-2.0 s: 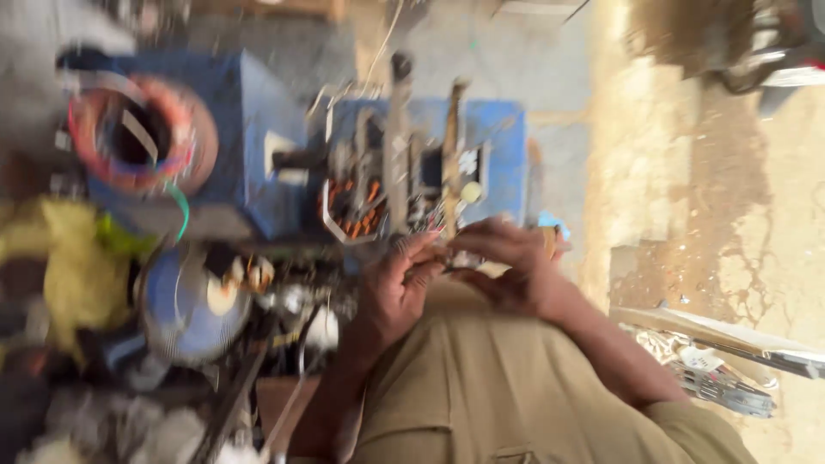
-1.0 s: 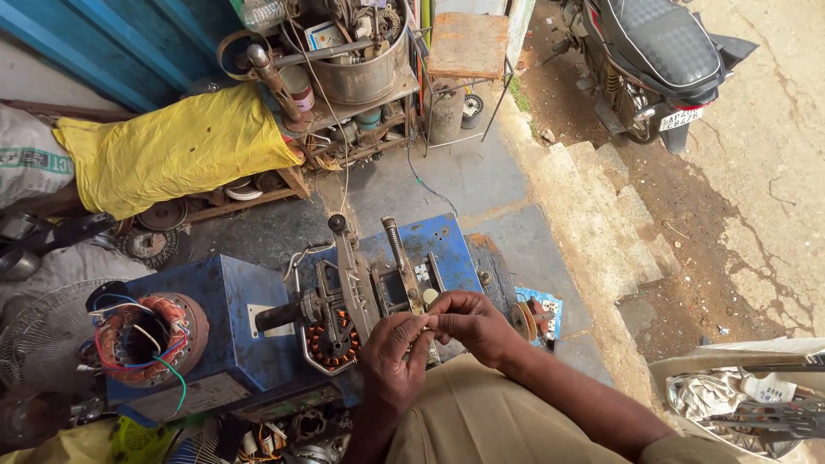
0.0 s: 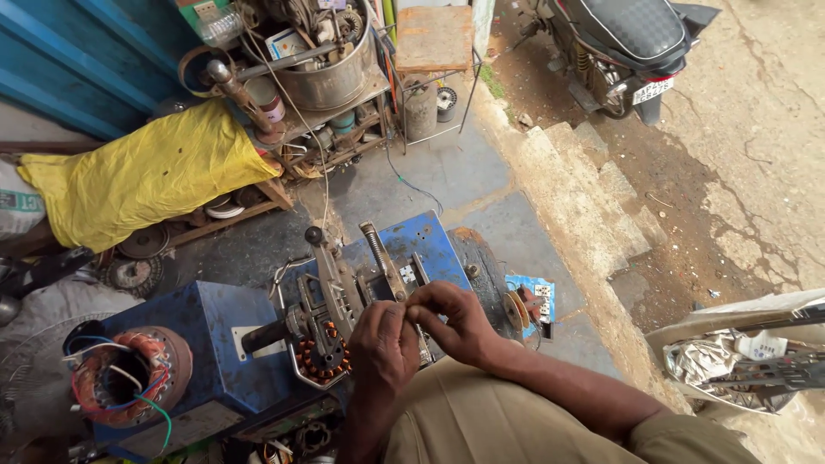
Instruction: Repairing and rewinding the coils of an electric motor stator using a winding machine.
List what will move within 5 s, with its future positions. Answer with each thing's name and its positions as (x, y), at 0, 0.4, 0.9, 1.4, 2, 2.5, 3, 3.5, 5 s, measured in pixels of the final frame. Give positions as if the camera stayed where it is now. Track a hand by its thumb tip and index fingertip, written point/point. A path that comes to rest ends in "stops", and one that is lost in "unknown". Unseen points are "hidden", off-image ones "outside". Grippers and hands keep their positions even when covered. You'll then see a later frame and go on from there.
left hand: (407, 315)/(405, 305) (420, 309)/(414, 299) (423, 311)/(419, 298) (421, 309)/(419, 296) (402, 308)/(397, 303) (393, 276)/(387, 274) (393, 283)/(387, 271) (384, 292)/(376, 280) (363, 305)/(347, 296)
right hand: (414, 311)/(414, 311) (429, 297)/(424, 301) (432, 298)/(428, 305) (431, 305)/(434, 308) (412, 308)/(412, 305) (431, 296)/(414, 276) (374, 197)/(363, 178) (355, 192)/(373, 180) (354, 166)/(349, 150)

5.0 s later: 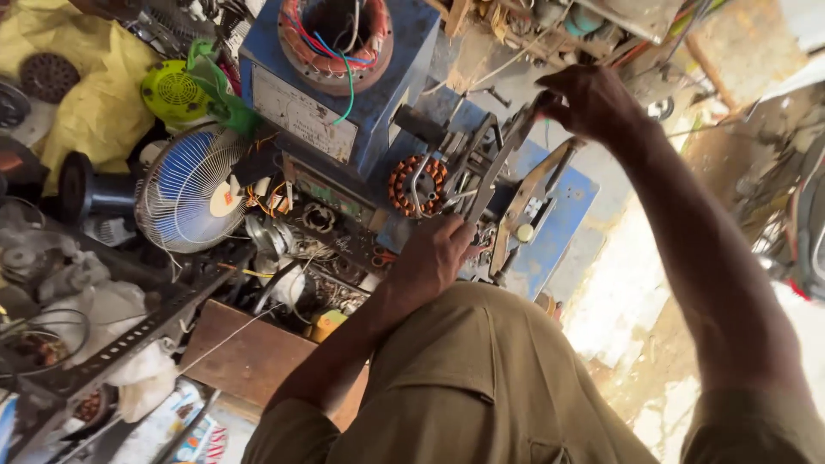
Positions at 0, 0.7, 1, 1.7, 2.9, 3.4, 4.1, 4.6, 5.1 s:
small metal nut: hidden hidden hidden hidden hidden hidden (554, 232) (552, 295) (587, 321)
left hand: (481, 250)/(470, 233) (468, 249)/(467, 214) (428, 218)/(423, 199) (431, 226)/(426, 209) (471, 244)/(469, 219) (531, 225)/(537, 186) (530, 192)/(531, 177) (469, 254)/(471, 241) (484, 241)/(481, 237)
right hand: (538, 106)/(541, 87) (534, 136)/(550, 79) (477, 257)/(467, 231) (465, 242)/(481, 223) (575, 172)/(596, 151) (587, 295)/(598, 291) (558, 237)/(557, 230) (567, 291)/(550, 274) (604, 323)/(582, 311)

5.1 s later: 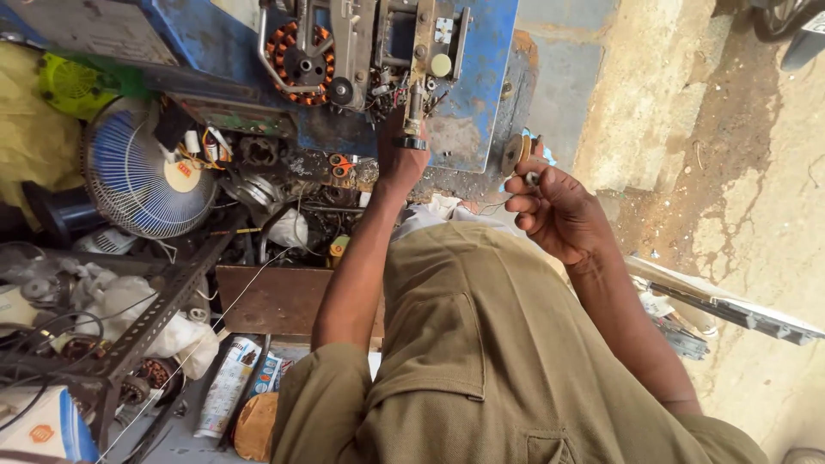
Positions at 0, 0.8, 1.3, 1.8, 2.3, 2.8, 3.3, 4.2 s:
thin metal rod tool: hidden (437, 188) (415, 162) (461, 118) (446, 111) (419, 130) (459, 93) (430, 99)
small metal nut: (531, 179) (488, 176) (460, 145) (417, 131) (398, 123) (388, 114) (450, 123) (423, 124)
left hand: (423, 127)/(420, 123) (461, 208)/(447, 189) (418, 178)/(399, 130) (395, 155)/(390, 128) (409, 146)/(392, 105) (399, 132)/(394, 88) (380, 122)/(350, 24) (420, 132)/(382, 44)
right hand: (551, 175)/(523, 169) (511, 175)/(487, 158) (484, 144)/(465, 126) (442, 143)/(440, 116) (487, 111)/(473, 99) (436, 156)/(426, 147) (445, 140)/(443, 134) (442, 139)/(435, 134)

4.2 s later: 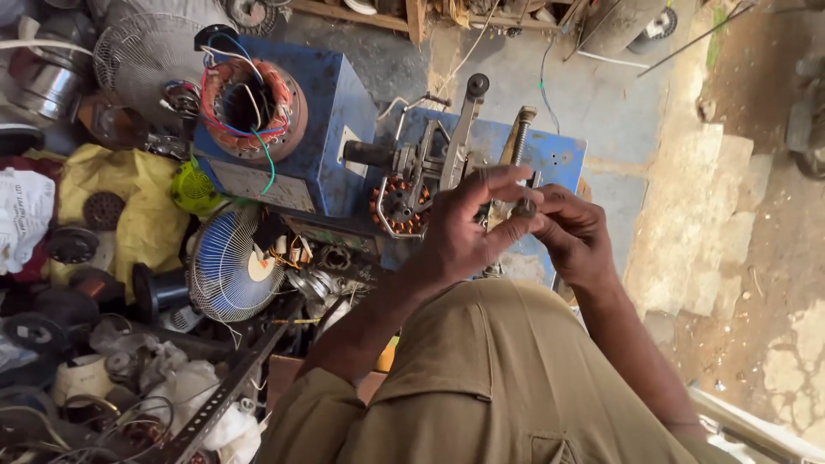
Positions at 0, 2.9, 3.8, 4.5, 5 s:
thin metal rod tool: (532, 191) hidden hidden (521, 192) (481, 220)
left hand: (532, 213)/(519, 155) (267, 78)/(266, 95) unknown
right hand: (529, 219)/(522, 215) (557, 197)/(550, 191) (545, 201)/(538, 190) (555, 196)/(540, 208) (506, 223)/(509, 230)

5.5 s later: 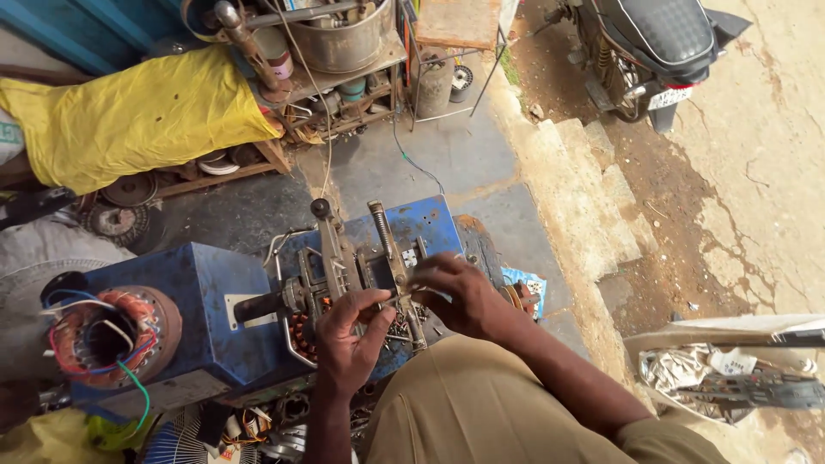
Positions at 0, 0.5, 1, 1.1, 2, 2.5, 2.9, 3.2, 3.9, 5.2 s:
thin metal rod tool: (400, 295) (397, 287) (405, 297) (406, 294) (406, 280) (441, 231) (445, 265) hidden hidden hidden
left hand: (391, 314)/(386, 298) (394, 298)/(389, 270) (401, 301)/(395, 291) (400, 301)/(396, 296) (381, 290)/(391, 289) (382, 271)/(378, 262) (382, 267)/(374, 261) (376, 262)/(369, 258) (385, 270)/(379, 260) (398, 286)/(395, 271)
right hand: (416, 305)/(409, 290) (423, 293)/(410, 287) (416, 303)/(412, 287) (416, 303)/(412, 285) (402, 291)/(399, 266) (457, 225)/(457, 211) (436, 252)/(436, 248) (431, 265)/(435, 249) (423, 260)/(423, 262) (414, 268)/(408, 273)

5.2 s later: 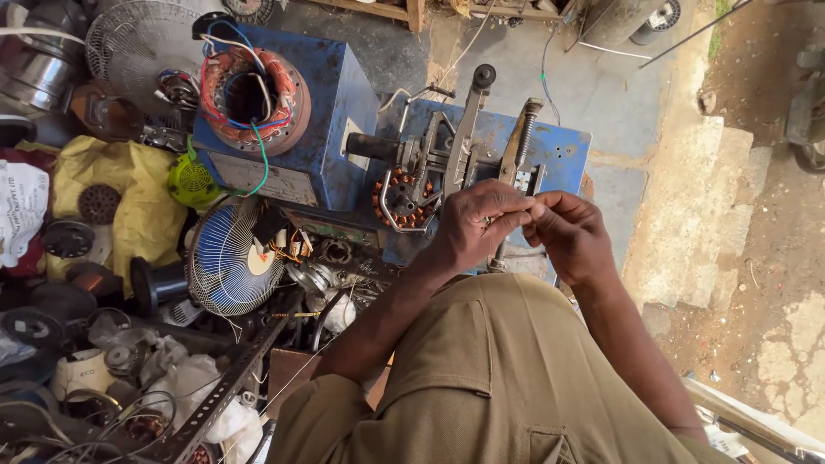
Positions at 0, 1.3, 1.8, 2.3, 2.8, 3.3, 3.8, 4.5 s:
left hand: (524, 218)/(531, 200) (442, 260)/(429, 251) (485, 266)/(478, 263) (415, 281)/(411, 275) (469, 282)/(465, 273) (382, 245)/(383, 242) (404, 199)/(407, 196) (454, 214)/(443, 211)
right hand: (541, 208)/(530, 210) (599, 203)/(596, 206) (568, 286)/(562, 280) (561, 258)/(558, 258) (492, 257)/(481, 259) (517, 252)/(507, 243) (567, 221)/(563, 211) (525, 233)/(524, 220)

